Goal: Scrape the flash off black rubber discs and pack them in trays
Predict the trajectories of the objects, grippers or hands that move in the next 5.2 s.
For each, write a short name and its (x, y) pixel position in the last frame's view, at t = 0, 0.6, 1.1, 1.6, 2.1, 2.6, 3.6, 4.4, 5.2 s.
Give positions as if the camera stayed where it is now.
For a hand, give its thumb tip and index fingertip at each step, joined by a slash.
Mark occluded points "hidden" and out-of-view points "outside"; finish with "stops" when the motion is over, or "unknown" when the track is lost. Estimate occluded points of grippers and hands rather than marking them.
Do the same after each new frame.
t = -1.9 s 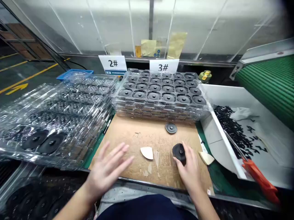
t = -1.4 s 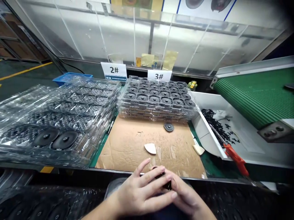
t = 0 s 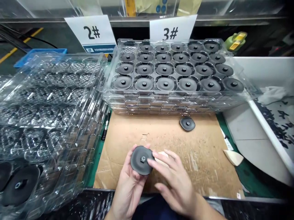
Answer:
black rubber disc: (142, 160) (145, 158) (154, 173) (163, 189) (162, 196) (159, 190) (143, 170) (160, 208) outside
white wedge-shaped scraper pad: (163, 158) (163, 158) (163, 158) (163, 158) (163, 158) (163, 158) (161, 161) (152, 182) (172, 204)
left hand: (136, 169)/(136, 148) (130, 162)/(139, 142) (137, 177)/(147, 151) (145, 195)/(152, 162) (144, 196)/(157, 168) (144, 184)/(161, 168) (134, 175)/(137, 154) (162, 210)/(158, 176) (171, 205)/(176, 199)
right hand: (159, 189)/(153, 166) (162, 153)/(157, 147) (173, 168)/(171, 165) (181, 182)/(182, 181) (185, 191)/(183, 191) (179, 186)/(178, 186) (167, 164)/(159, 156) outside/(156, 209) outside

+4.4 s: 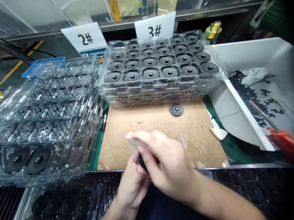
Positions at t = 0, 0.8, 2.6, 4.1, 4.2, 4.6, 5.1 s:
black rubber disc: (144, 161) (158, 184) hidden (137, 162) (138, 162) (142, 161) (142, 160)
white wedge-shaped scraper pad: (135, 141) (151, 155) (124, 151) (144, 147) (139, 145) (162, 159) (154, 157)
left hand: (144, 160)/(144, 143) (157, 166)/(164, 166) unknown
right hand: (148, 163)/(134, 150) (162, 160)/(147, 161) (145, 153)/(131, 148) (160, 159)/(144, 151) (159, 151)/(143, 144) (167, 157)/(160, 153) (157, 157)/(144, 153)

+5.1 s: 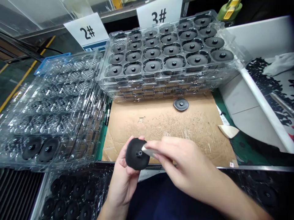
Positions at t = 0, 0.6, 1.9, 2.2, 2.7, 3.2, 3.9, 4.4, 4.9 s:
black rubber disc: (138, 154) (138, 150) (143, 170) (138, 161) (143, 164) (142, 160) (141, 150) (138, 159) hidden
white wedge-shaped scraper pad: (150, 152) (162, 146) (121, 168) (161, 150) (141, 153) (135, 154) (126, 155) (154, 154) (118, 171)
left hand: (137, 161)/(132, 139) (136, 155)/(131, 133) (137, 167)/(145, 142) (130, 165)/(139, 143) (136, 168)/(146, 146) (133, 165)/(143, 141) (136, 156)/(138, 140) (130, 169)/(135, 142) unknown
right hand: (153, 152)/(140, 147) (166, 144)/(160, 140) (146, 164)/(126, 165) (165, 144)/(157, 140) (150, 160)/(135, 159) (152, 157)/(136, 159) (144, 165)/(128, 154) (158, 160)/(143, 152) (143, 161)/(128, 160)

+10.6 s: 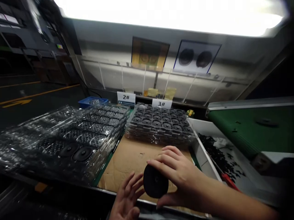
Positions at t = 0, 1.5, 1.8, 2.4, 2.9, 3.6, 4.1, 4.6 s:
black rubber disc: (156, 180) (141, 153) (146, 156) (150, 152) (152, 154) (150, 151) (155, 150) hidden
white wedge-shaped scraper pad: hidden (155, 165) (152, 151) (159, 153) (154, 143) (155, 146) (165, 147) (160, 147)
left hand: (131, 203)/(133, 171) (138, 151)/(139, 150) (143, 155)/(143, 152) (147, 151)/(148, 148) (152, 152)/(150, 148) (152, 149)/(149, 146) (156, 149)/(152, 144) unknown
right hand: (156, 214)/(146, 165) (156, 165)/(152, 162) (156, 152)/(150, 149) (161, 154)/(157, 151) (161, 147)/(157, 141) (156, 145)/(150, 142) (167, 149)/(161, 145) (166, 146)/(160, 145)

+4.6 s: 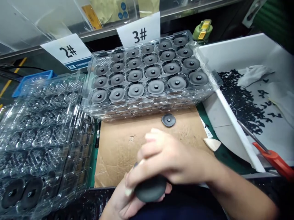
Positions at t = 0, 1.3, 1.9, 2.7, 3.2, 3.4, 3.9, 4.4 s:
black rubber disc: hidden (128, 152) (112, 160) (136, 145) (136, 141) (138, 143) (136, 161) (140, 164)
white wedge-shaped scraper pad: (130, 188) (115, 157) (100, 144) (156, 141) (158, 148) (161, 147) (126, 144) (135, 147)
right hand: (147, 171)/(133, 174) (129, 162)/(117, 150) (116, 165)/(103, 150) (160, 159)/(147, 150) (164, 147)/(158, 143) (165, 148)/(158, 143) (138, 160)/(124, 146) (156, 148)/(137, 149)

